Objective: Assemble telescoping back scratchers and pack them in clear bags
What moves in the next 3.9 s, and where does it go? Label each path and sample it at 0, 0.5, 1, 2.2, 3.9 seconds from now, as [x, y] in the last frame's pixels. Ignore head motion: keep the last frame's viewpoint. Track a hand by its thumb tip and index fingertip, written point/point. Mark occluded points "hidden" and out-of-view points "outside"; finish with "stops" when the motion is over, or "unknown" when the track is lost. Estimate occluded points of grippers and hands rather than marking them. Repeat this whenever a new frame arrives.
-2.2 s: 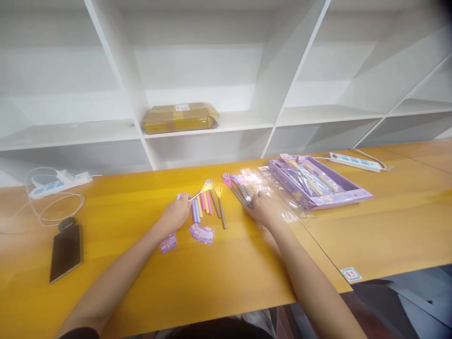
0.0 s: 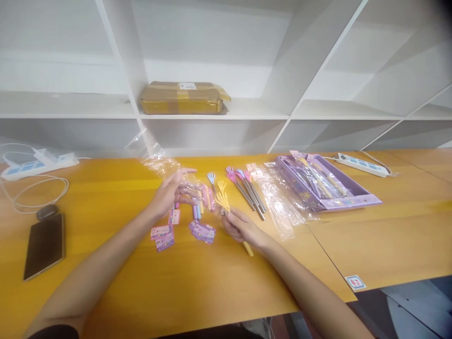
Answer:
yellow telescoping back scratcher: [235, 223] [237, 218] [234, 227] [235, 226] [225, 211]
clear plastic bag: [171, 173] [198, 194] hidden [197, 200] hidden
left hand: [183, 170]/[194, 171] [221, 216]/[217, 199] unknown
right hand: [226, 214]/[217, 213] [226, 209]/[227, 217] [229, 215]/[236, 234] [229, 220]/[219, 217] [228, 214]/[223, 212]

